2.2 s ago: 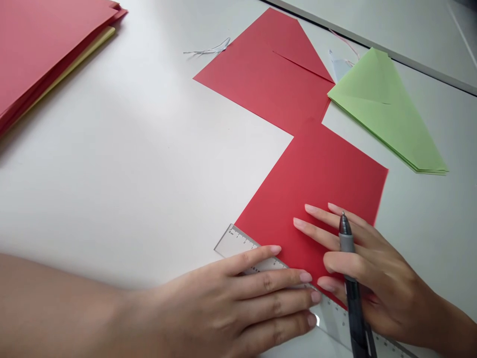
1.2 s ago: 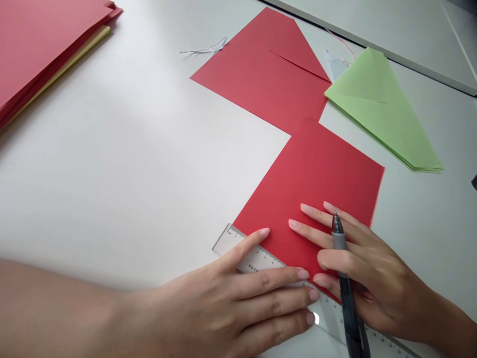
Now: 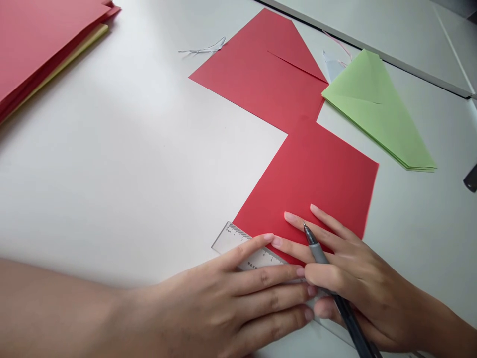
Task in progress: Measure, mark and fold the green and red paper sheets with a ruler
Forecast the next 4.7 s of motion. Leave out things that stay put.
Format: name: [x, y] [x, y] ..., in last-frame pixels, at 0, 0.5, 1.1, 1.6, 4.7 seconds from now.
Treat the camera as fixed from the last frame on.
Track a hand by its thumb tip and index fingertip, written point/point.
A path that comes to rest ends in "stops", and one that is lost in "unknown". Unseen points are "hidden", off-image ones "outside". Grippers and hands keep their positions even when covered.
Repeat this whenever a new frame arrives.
red paper sheet: [310, 194] [310, 195] [310, 194] [313, 195] [323, 193]
clear plastic ruler: [328, 316] [327, 316] [329, 316] [331, 317] [322, 289]
black and grey pen: [339, 296] [337, 297] [337, 298] [340, 305] [378, 297]
left hand: outside/[324, 320] outside/[328, 321] outside/[324, 316] outside/[325, 319] [261, 351]/[335, 324]
right hand: [310, 307]/[297, 284] [308, 299]/[292, 281] [311, 302]/[297, 285] [307, 300]/[299, 284] [338, 259]/[336, 256]

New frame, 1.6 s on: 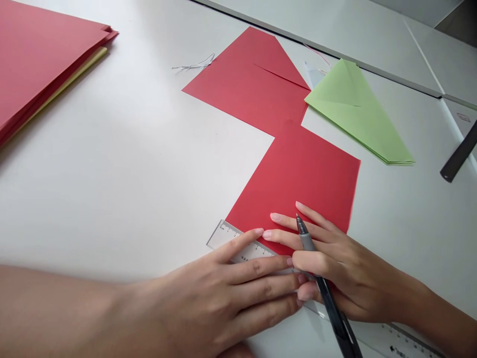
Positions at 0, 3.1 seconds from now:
clear plastic ruler: [317, 300] [311, 279]
black and grey pen: [326, 289] [362, 282]
left hand: outside/[311, 302] [257, 340]/[322, 307]
right hand: [297, 289]/[289, 274] [325, 250]/[322, 247]

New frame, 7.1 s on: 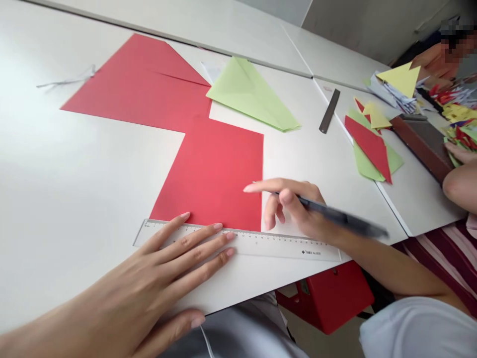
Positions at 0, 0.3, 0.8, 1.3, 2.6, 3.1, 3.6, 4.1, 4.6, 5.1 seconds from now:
red paper sheet: [215, 174] [208, 182] [206, 195] [207, 190] [221, 202] [190, 223] [215, 205] [209, 207] [211, 209] [215, 214]
clear plastic ruler: [240, 244] [233, 247] [234, 258] [257, 235] [264, 191] [225, 216] [213, 235] [207, 249] [190, 252] [190, 255]
black and grey pen: [332, 214] [329, 273] [334, 298] [402, 315] [355, 303] [342, 320] [291, 303] [272, 277] [293, 164] [288, 166]
left hand: [198, 314]/[233, 257] [192, 315]/[231, 263] [191, 304]/[223, 246] [159, 237]/[187, 205] [177, 256]/[205, 235] [185, 305]/[211, 262] [175, 231]/[166, 219] [191, 235]/[157, 185] [175, 236]/[152, 181] [179, 244]/[155, 187]
right hand: [274, 198]/[248, 200] [295, 300]/[286, 249] [312, 269]/[298, 269] [361, 278]/[363, 273] [323, 244]/[324, 236] [314, 256]/[313, 260] [275, 271]/[258, 269] [247, 248]/[242, 241] [285, 145]/[268, 151] [202, 212]/[183, 182]

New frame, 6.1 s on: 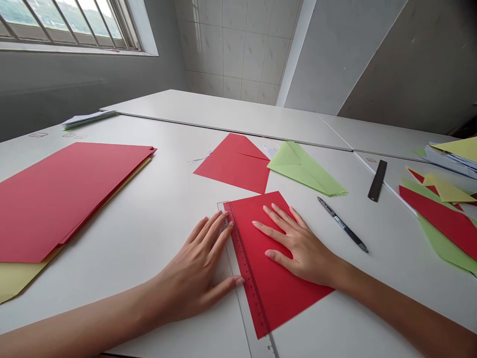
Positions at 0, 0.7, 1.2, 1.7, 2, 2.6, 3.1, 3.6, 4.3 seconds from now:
red paper sheet: [274, 258] [274, 257] [274, 257] [274, 257] [273, 257] [274, 252] [275, 244] stops
clear plastic ruler: [246, 288] [246, 287] [246, 286] [246, 286] [245, 285] [252, 289] [258, 288] stops
left hand: [239, 279]/[240, 223] [239, 278]/[241, 222] [239, 278]/[240, 221] [239, 278]/[241, 223] [239, 279]/[241, 222] [246, 276]/[246, 223] [252, 272]/[247, 223] [253, 275]/[245, 223] [252, 277]/[246, 221]

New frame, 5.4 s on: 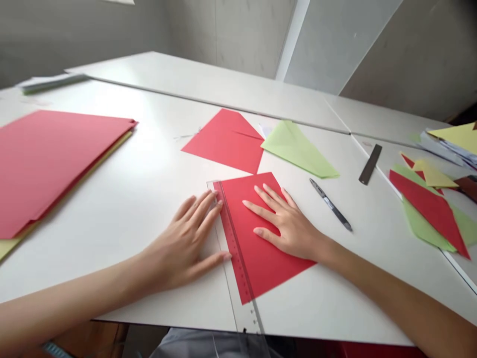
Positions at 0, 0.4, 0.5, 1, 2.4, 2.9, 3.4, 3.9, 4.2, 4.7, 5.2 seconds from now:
red paper sheet: [261, 233] [261, 235] [261, 236] [261, 236] [261, 232] [257, 247] [257, 246] [259, 244] stops
left hand: [228, 255]/[230, 203] [224, 256]/[226, 203] [225, 257]/[226, 203] [224, 256]/[227, 203] [226, 255]/[225, 204] [227, 256]/[225, 205] [229, 256]/[227, 205] [231, 253]/[241, 216] [231, 253]/[244, 220] stops
right hand: [254, 230]/[244, 203] [250, 232]/[241, 204] [250, 232]/[240, 204] [250, 232]/[240, 205] [264, 181]/[253, 173] [263, 222]/[237, 216] [263, 225]/[239, 219] [265, 226]/[241, 225] [267, 226]/[243, 229] [261, 240]/[244, 239] [259, 239]/[245, 241]

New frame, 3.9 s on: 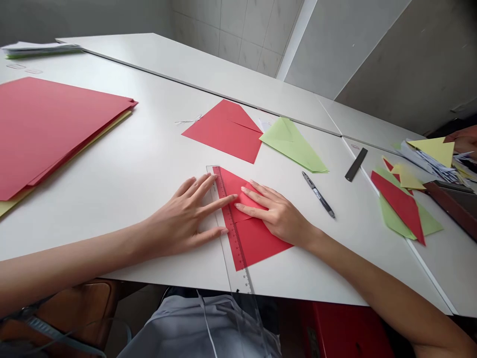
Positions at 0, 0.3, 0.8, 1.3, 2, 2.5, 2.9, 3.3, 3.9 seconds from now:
right hand: [259, 208]/[236, 206] [261, 207]/[238, 209] [254, 219]/[239, 218] [253, 218]/[240, 219] [252, 219]/[241, 219] [242, 198]/[237, 178] [224, 192]/[220, 174] [216, 181]/[215, 164] [222, 184]/[218, 168]

